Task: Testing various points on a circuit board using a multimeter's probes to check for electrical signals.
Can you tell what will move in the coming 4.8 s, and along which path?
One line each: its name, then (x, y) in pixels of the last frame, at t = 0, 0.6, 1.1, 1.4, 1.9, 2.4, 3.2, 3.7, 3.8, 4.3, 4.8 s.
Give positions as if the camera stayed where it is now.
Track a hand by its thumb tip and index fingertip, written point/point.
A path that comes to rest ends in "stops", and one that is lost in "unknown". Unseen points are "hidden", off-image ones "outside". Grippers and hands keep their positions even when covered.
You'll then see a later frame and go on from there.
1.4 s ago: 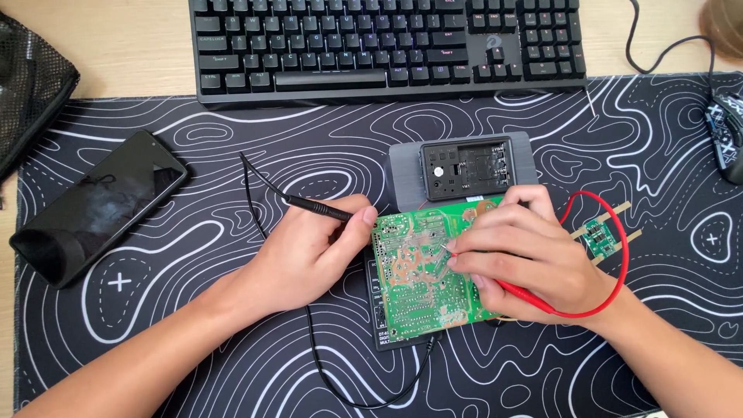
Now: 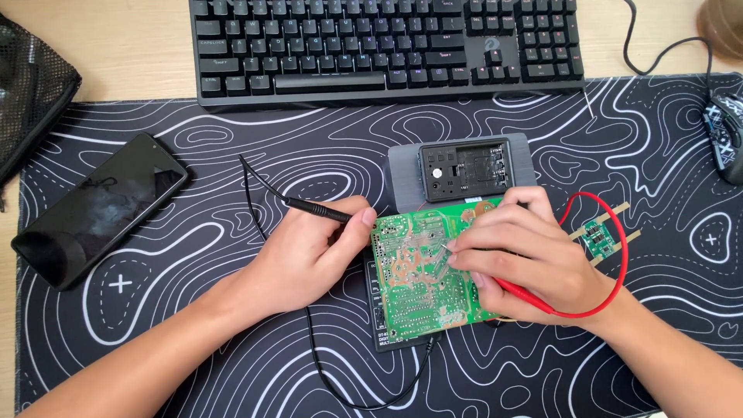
red multimeter probe: (505, 284) (504, 285) (505, 276) (513, 267) (511, 268) (512, 268) (503, 250) (503, 263) (502, 263) (503, 270) (504, 259)
left hand: (371, 212)/(342, 248) (370, 213)/(341, 249) (370, 212)/(341, 249) (371, 212)/(340, 249) (370, 212)/(343, 248) (371, 212)/(340, 249) (370, 219)/(359, 248) (373, 213)/(342, 250) (373, 211)/(342, 249) (373, 214)/(341, 250) (372, 211)/(347, 255)
right hand: (473, 265)/(454, 265) (472, 267)/(453, 266) (468, 262)/(455, 259) (466, 270)/(461, 255) (476, 262)/(457, 256) (478, 262)/(459, 256) (476, 254)/(462, 240) (478, 261)/(457, 250) (478, 260)/(456, 247) (478, 265)/(453, 252) (479, 255)/(458, 240)

